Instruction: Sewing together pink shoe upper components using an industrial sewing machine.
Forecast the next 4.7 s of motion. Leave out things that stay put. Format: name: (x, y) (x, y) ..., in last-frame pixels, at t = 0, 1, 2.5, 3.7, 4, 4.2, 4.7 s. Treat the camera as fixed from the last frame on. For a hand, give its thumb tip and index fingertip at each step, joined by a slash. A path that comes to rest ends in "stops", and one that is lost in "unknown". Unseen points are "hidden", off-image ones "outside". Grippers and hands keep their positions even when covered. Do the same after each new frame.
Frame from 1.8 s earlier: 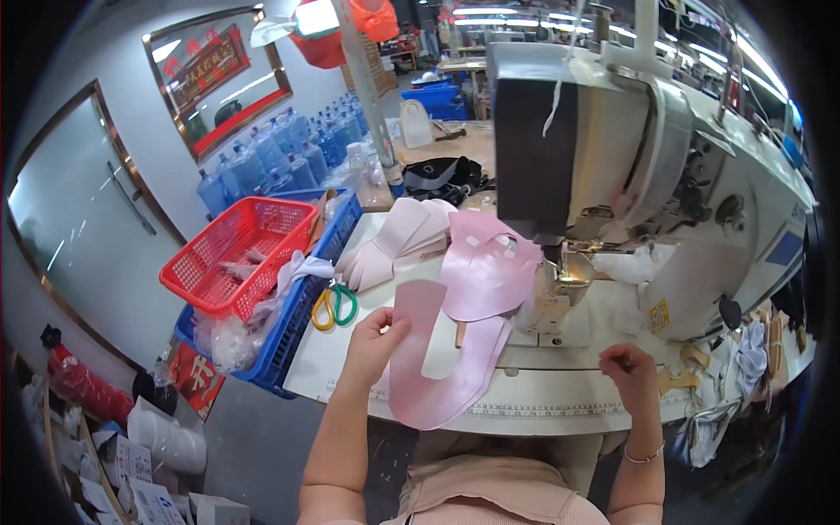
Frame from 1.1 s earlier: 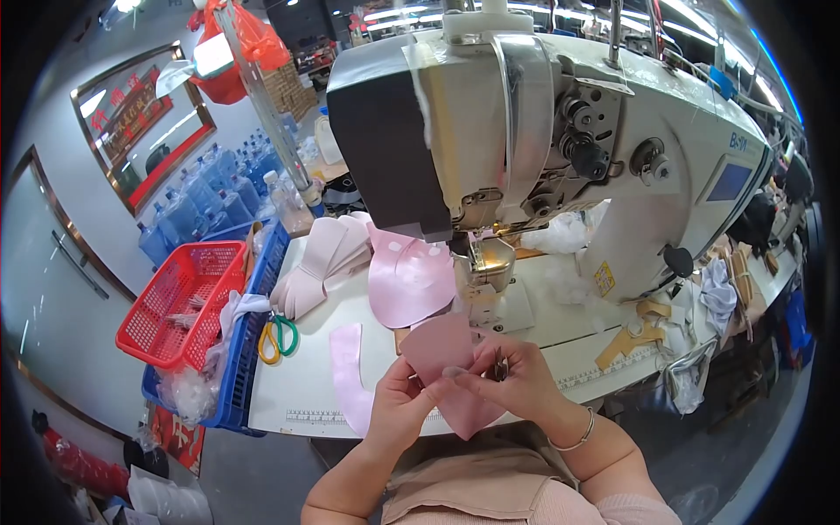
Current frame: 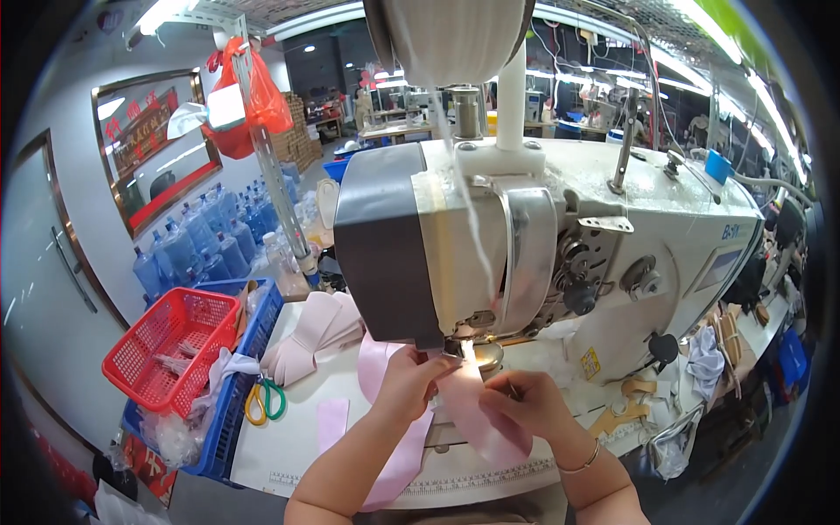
pink satin shoe upper: (478, 409) (475, 406) (451, 378) (432, 380) (430, 409) (432, 420) (472, 421)
small thread snips: (513, 391) (509, 386) hidden hidden hidden hidden (527, 358)
left hand: (449, 359)/(447, 350) (447, 341)/(448, 316) (447, 353)/(454, 346) (463, 364)/(456, 338) (452, 368)/(456, 360) (453, 362)/(457, 357) (458, 388)/(460, 386)
right hand: (486, 397)/(485, 394) (485, 390)/(486, 388) (501, 375)/(483, 361) (518, 370)/(506, 362) (514, 372)/(499, 362) (523, 364)/(497, 352) (537, 353)/(522, 342)

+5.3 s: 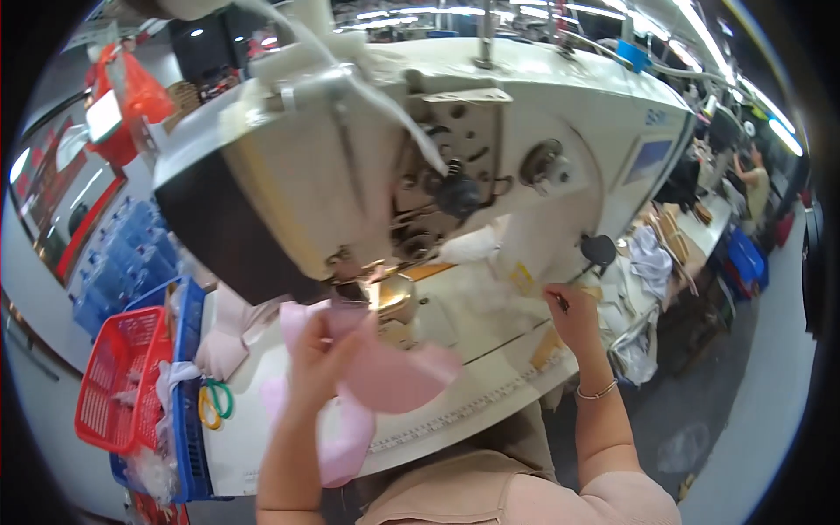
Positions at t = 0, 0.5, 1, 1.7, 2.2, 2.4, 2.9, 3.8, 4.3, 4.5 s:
pink satin shoe upper: (383, 367) (319, 333) hidden hidden hidden hidden hidden hidden hidden hidden
pink satin shoe upper: (341, 453) (341, 453) (332, 459) (396, 418) (386, 405) (379, 387) (398, 357) (393, 356) (393, 358) (410, 303)
small thread snips: (560, 302) (544, 331) (516, 352) (438, 403) (437, 388) (445, 394) (445, 340) (434, 337) (433, 336) hidden
left hand: (355, 335)/(349, 319) (287, 295)/(286, 288) (291, 412)/(259, 396) (384, 424)/(385, 397) (377, 395)/(379, 382) (364, 360)/(362, 347) (361, 304)/(359, 294) (359, 294)/(358, 285) (358, 300)/(359, 276) (368, 313)/(371, 285)
right hand: (549, 298)/(550, 292) (541, 337)/(547, 332) (553, 328)/(559, 320) (406, 416)/(414, 408) (413, 409)/(409, 373) (425, 407)/(420, 395) (423, 348)/(415, 340) (410, 343)/(410, 338) (414, 341)/(414, 335) (467, 257)/(468, 252)

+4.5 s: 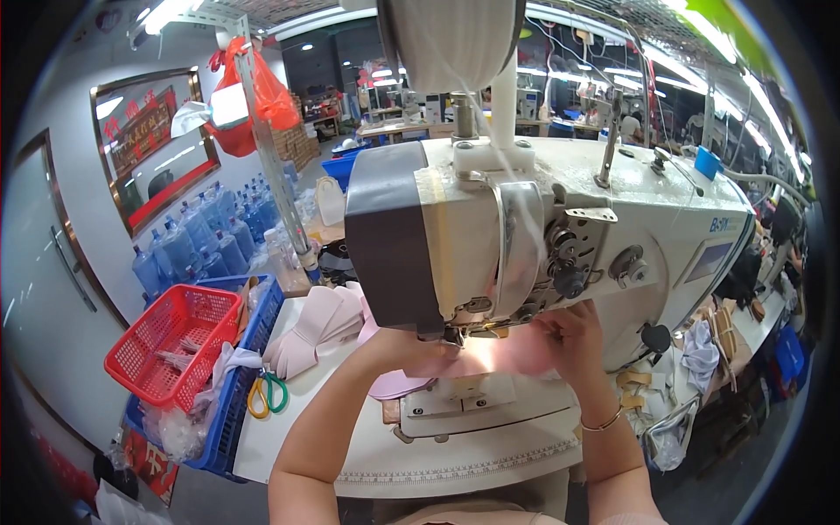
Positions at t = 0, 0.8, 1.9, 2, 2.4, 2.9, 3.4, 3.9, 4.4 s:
pink satin shoe upper: (488, 354) (448, 374) (414, 413) (420, 415) (479, 411) (483, 401) (411, 294) hidden hidden
stack of labelled pink shoe uppers: (391, 378) (391, 378) (391, 378) (391, 378) (391, 378) (391, 378) (391, 378) (386, 328) (406, 320)
small thread snips: hidden hidden hidden hidden (525, 357) (542, 400) (551, 413) stops
left hand: (443, 356)/(451, 331) (437, 339)/(447, 341) (445, 349)/(445, 329) (445, 346)/(445, 324) (455, 374)/(457, 382) (463, 376)/(450, 356) (396, 285)/(400, 279) (388, 337)/(396, 333) (399, 323)/(389, 318)
right hand: (543, 324)/(545, 319) (487, 384)/(474, 378) (500, 354)/(489, 348) (504, 347)/(485, 342) (536, 355)/(518, 346) (540, 414)/(542, 387) (505, 420)/(501, 411) (392, 390)/(396, 346) (417, 347)/(410, 322)

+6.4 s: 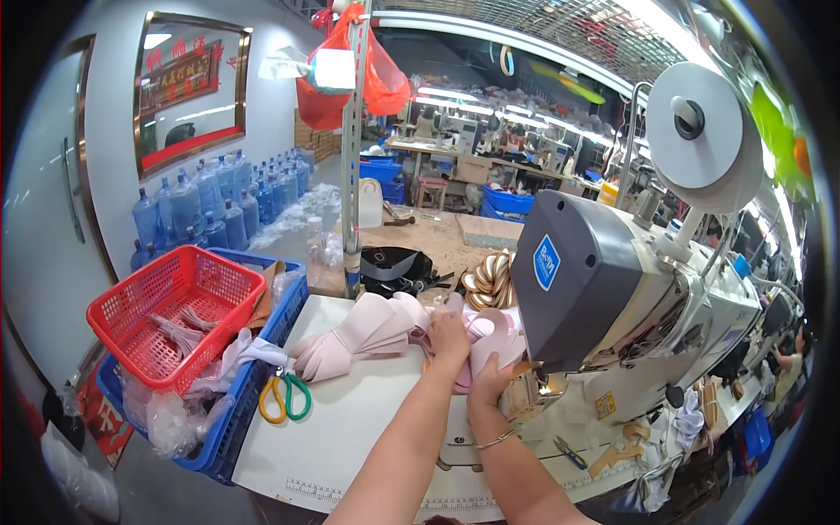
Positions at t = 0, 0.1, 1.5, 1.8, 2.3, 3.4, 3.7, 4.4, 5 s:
stack of labelled pink shoe uppers: (483, 344) (485, 343) (204, 290) (283, 318) (249, 353) (168, 322) (190, 414) (209, 441) (209, 441)
large stack of pale-backed pink uppers: (354, 333) (354, 333) (354, 333) (354, 333) (354, 333) (354, 333) (354, 333) (360, 330) (445, 459)
small bunch of pale pink uppers: hidden hidden (352, 393) (308, 404) (393, 337) (434, 334) stops
left hand: (459, 328)/(447, 316) (461, 327)/(450, 315) (220, 242)/(223, 227) (267, 328)/(278, 301) (263, 328)/(257, 302) (155, 321)/(172, 306) (165, 376)/(154, 371) (343, 361)/(317, 331) (406, 501)/(389, 467)
right hand: (498, 349)/(501, 347) (498, 349)/(500, 347) (360, 371)/(340, 350) (330, 369)/(307, 340) (379, 295)/(385, 277) (420, 410)/(410, 408) (413, 431)/(405, 428) (463, 494)/(460, 488) (437, 474)/(442, 459)

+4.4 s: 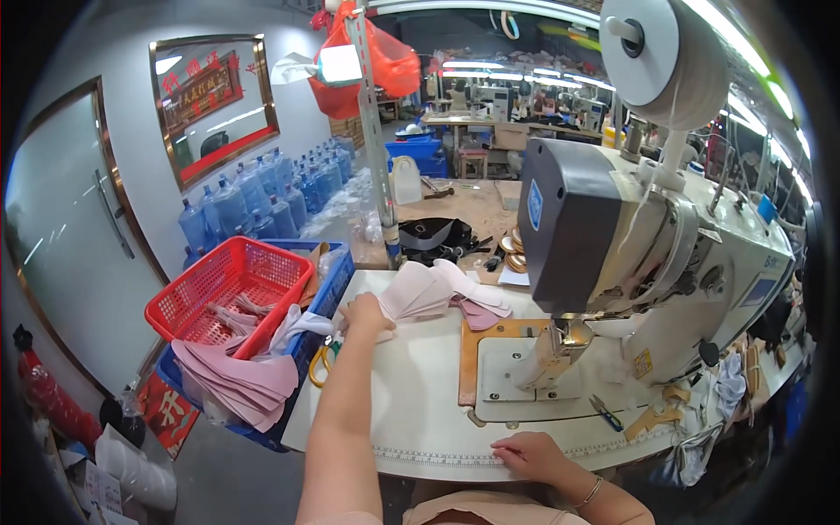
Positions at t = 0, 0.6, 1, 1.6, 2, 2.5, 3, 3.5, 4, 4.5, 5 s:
large stack of pale-backed pink uppers: (404, 295) (487, 418) (492, 416) (372, 506) (335, 349) (330, 297) (413, 392) (418, 387) (427, 404) (429, 378) (377, 382)
left hand: (391, 326)/(366, 301) (440, 453)/(424, 418) (430, 453)/(445, 429) (271, 425)/(284, 408) (207, 295)/(225, 293) (258, 225)/(273, 220) (372, 411)/(357, 393) (445, 417)/(410, 384) (408, 475)/(397, 459) (352, 388)/(352, 357) (348, 342)/(350, 331)
right hand: (498, 451)/(496, 445) (473, 429)/(478, 413) (483, 430)/(492, 426) (682, 410)/(682, 404) (475, 450)/(499, 411) (360, 484)/(354, 478) (548, 449)/(551, 446) (555, 452)/(559, 448) (432, 427)/(418, 410) (470, 477)/(468, 449) (649, 391)/(649, 387)

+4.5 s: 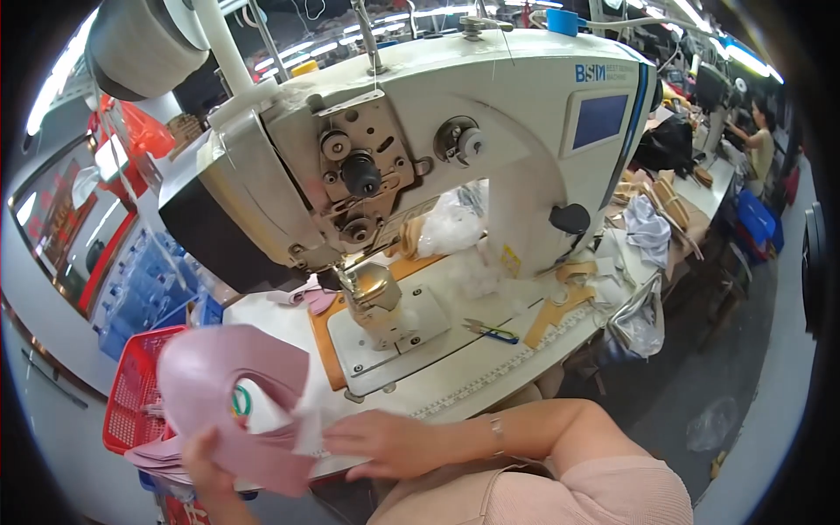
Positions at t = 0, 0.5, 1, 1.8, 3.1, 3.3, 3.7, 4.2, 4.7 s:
large stack of pale-backed pink uppers: (236, 400) (275, 405) (289, 397) (257, 398) stops
pink satin shoe upper: hidden hidden hidden (296, 377) (355, 377) (354, 380) (350, 391) (349, 383) (378, 382)
left hand: (210, 431)/(208, 404) (240, 383)/(238, 372) (266, 400)/(247, 389) (277, 368)/(278, 359) (369, 412)/(372, 411) (369, 414)/(371, 415) (373, 418)/(376, 418) (382, 410)/(382, 406) (340, 414)/(342, 379)
right hand: (358, 464)/(335, 441) (535, 286)/(533, 282) (504, 295)/(504, 296) (515, 277)/(506, 270) (383, 413)/(350, 390) (383, 417)/(349, 395) (383, 422)/(349, 404) (383, 417)/(356, 392) (433, 367)/(401, 371)

